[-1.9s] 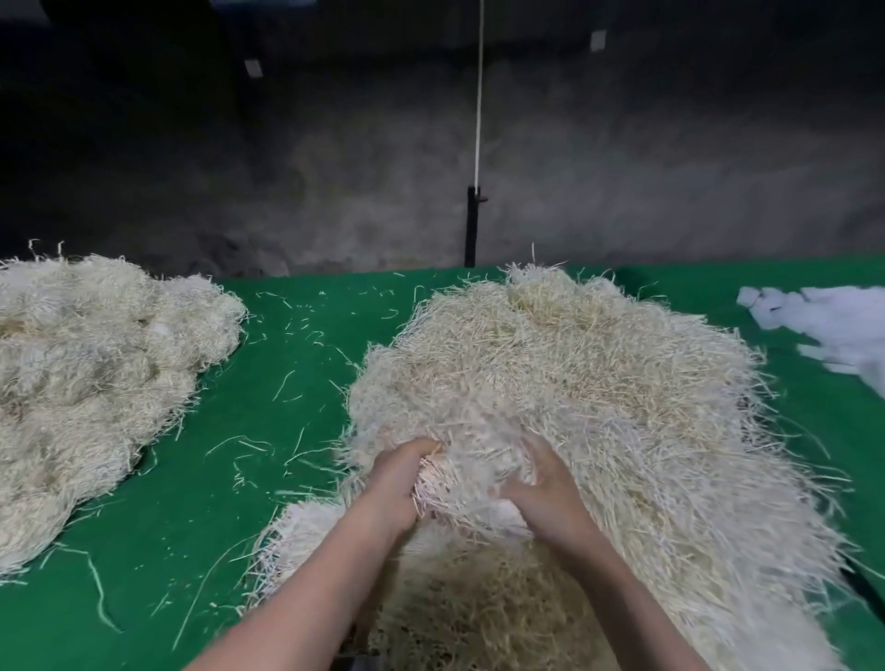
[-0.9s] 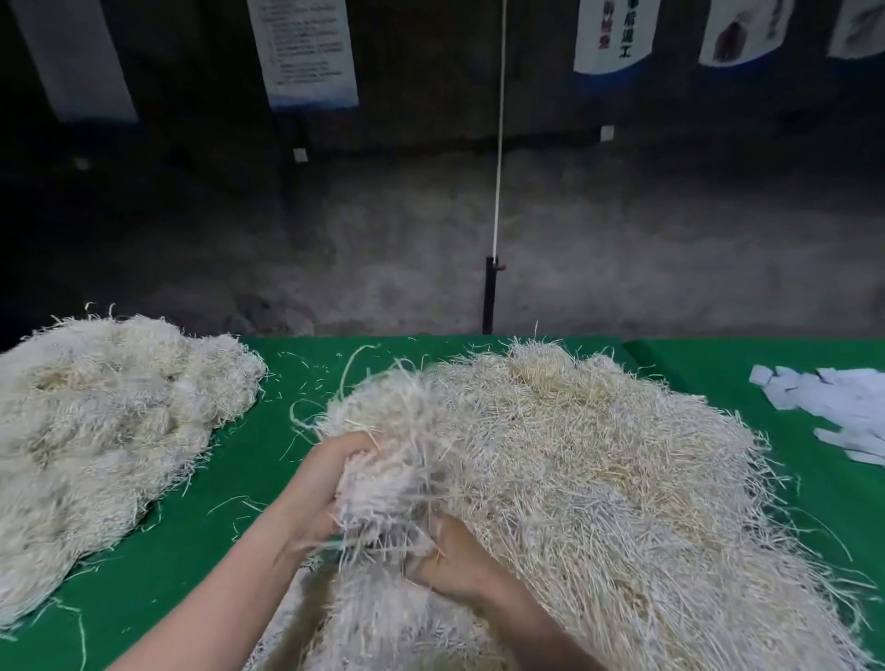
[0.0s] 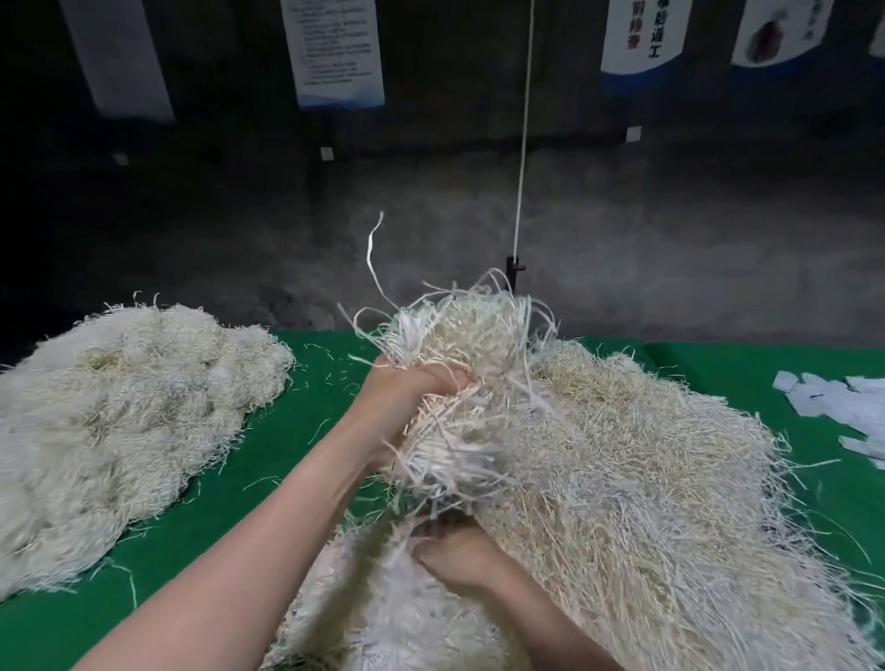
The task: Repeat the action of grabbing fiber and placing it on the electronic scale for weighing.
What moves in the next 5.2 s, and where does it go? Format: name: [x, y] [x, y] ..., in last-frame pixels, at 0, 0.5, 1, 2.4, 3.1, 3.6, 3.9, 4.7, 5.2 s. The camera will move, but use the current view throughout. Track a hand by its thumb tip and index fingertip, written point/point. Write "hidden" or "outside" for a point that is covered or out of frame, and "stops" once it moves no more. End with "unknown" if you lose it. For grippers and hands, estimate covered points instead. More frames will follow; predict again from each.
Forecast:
bundle of pale straw fiber: [454, 387] [389, 410] [373, 417] [196, 652] outside outside stops
left hand: [467, 387]/[478, 375] [363, 407]/[366, 412] [377, 410]/[336, 409] [169, 576]/[242, 552] outside outside outside outside outside/[229, 644]
right hand: [410, 545]/[413, 559] [520, 558]/[498, 522] [414, 626]/[393, 571] [170, 642]/[259, 538] outside outside outside outside outside/[344, 614]

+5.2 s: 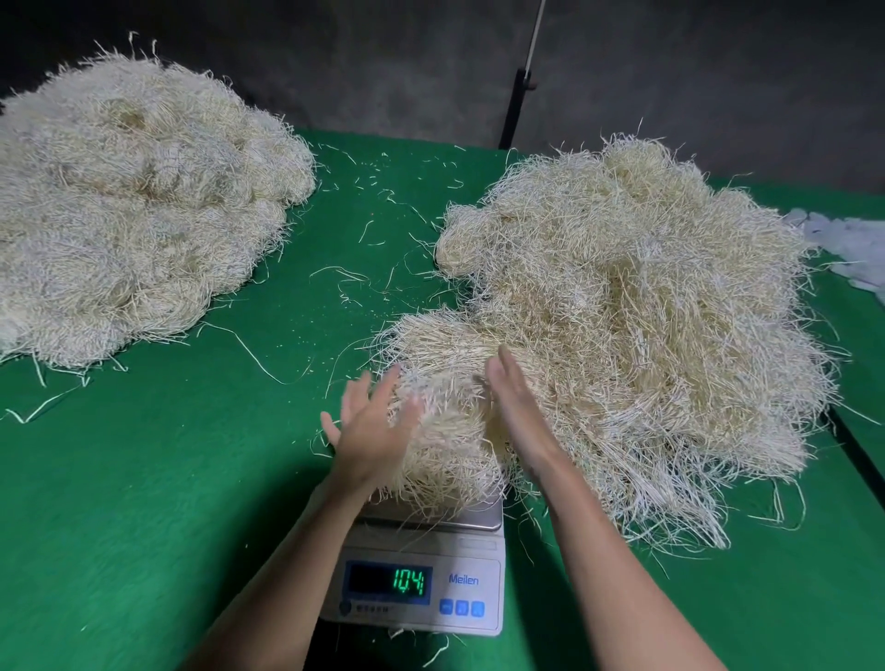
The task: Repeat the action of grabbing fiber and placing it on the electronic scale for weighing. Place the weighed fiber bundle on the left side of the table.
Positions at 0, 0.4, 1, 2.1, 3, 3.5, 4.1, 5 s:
bundle of pale straw fiber: [437, 459] [432, 410] [450, 288] [504, 295] [510, 309] [527, 285] [516, 316] [506, 324]
left hand: [410, 393]/[391, 361] [407, 382]/[441, 375] [404, 228]/[457, 247] [476, 212]/[487, 236] [482, 213]/[498, 269] [498, 232]/[538, 261] [490, 259]/[509, 283] [476, 275]/[490, 303]
right hand: [488, 358]/[496, 338] [436, 376]/[439, 358] [451, 288]/[440, 278] [511, 230]/[512, 240] [516, 219]/[540, 179] [563, 214]/[540, 229] [524, 256]/[520, 297] [524, 277]/[507, 318]

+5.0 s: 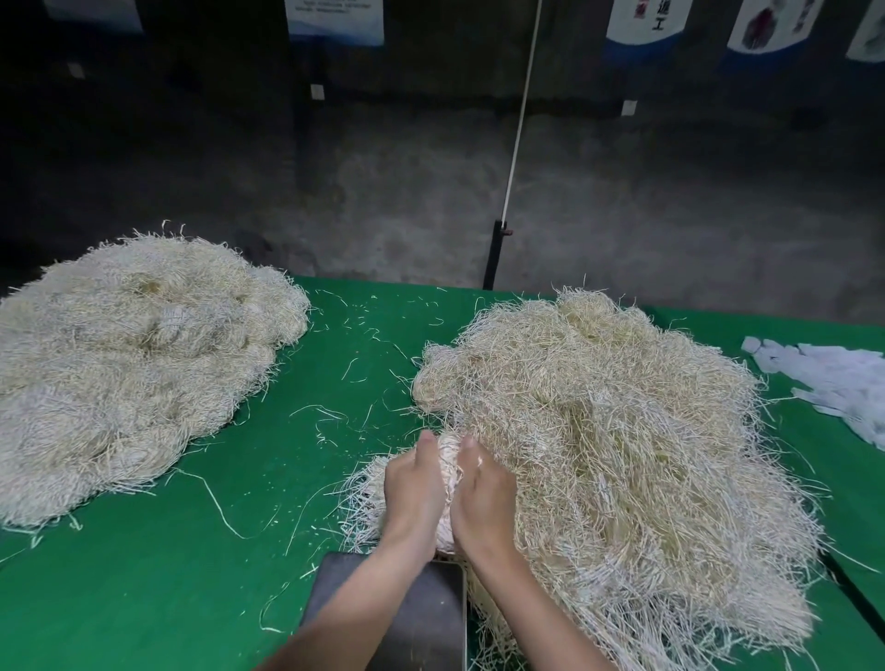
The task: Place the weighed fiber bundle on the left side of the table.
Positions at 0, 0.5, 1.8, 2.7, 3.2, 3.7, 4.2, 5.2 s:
bundle of pale straw fiber: [448, 487] [458, 488] [458, 477] [435, 506] [445, 501] [458, 500] [453, 493] hidden
left hand: [427, 430]/[440, 459] [430, 416]/[445, 425] [416, 420]/[425, 424] [406, 449]/[407, 483] unknown
right hand: [468, 436]/[455, 476] [481, 416]/[471, 433] [478, 403]/[473, 431] [459, 450]/[444, 448] [444, 446]/[426, 455] [501, 451]/[482, 491] [459, 456]/[481, 443] unknown

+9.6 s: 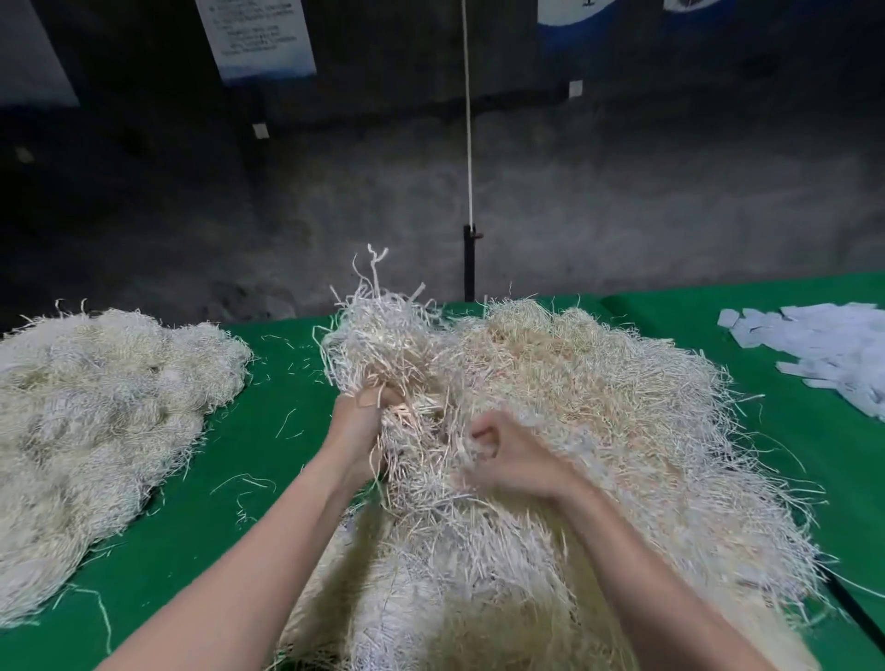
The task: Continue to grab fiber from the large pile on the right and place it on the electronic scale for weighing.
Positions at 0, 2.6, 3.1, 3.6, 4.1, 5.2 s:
bundle of pale straw fiber: [391, 374] [371, 378] [380, 383] [377, 384] [349, 463] [132, 567]
left hand: [403, 402]/[406, 396] [399, 412]/[397, 378] [342, 406]/[344, 401] [350, 404]/[358, 388] [353, 478]/[364, 405] [214, 468]/[225, 475]
right hand: [455, 482]/[464, 418] [452, 457]/[438, 442] [515, 521]/[503, 496] [436, 382]/[493, 272] [346, 417]/[405, 392] [225, 477]/[262, 396]

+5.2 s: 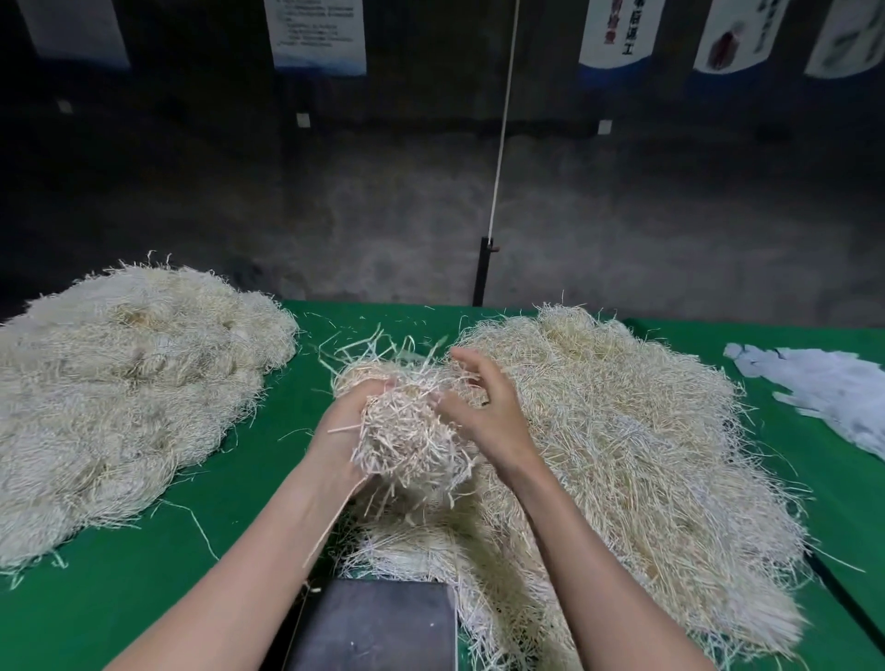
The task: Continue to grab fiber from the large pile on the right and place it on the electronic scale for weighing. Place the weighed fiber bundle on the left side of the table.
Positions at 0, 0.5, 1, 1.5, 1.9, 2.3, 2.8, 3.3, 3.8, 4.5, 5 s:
bundle of pale straw fiber: [411, 426] [421, 502] [376, 548] [373, 626] [360, 654] [357, 655] [357, 655] [357, 655] [357, 655] [352, 607] [366, 486]
left hand: [402, 388]/[412, 393] [429, 500]/[421, 443] [359, 538]/[384, 550] [348, 533]/[346, 536] [334, 600]/[335, 595] [290, 573]/[287, 544] [300, 554]/[305, 543] [306, 559]/[315, 552] [314, 561]/[320, 554] [307, 537]/[356, 552] [373, 461]/[409, 469]
right hand: [428, 390]/[449, 338] [436, 472]/[453, 454] [376, 488]/[380, 486] [387, 574]/[408, 545] [393, 615]/[399, 575] [433, 584]/[424, 545] [450, 562]/[428, 549] [445, 566]/[423, 560] [445, 568]/[423, 562] [365, 619]/[394, 538] [381, 472]/[376, 465]

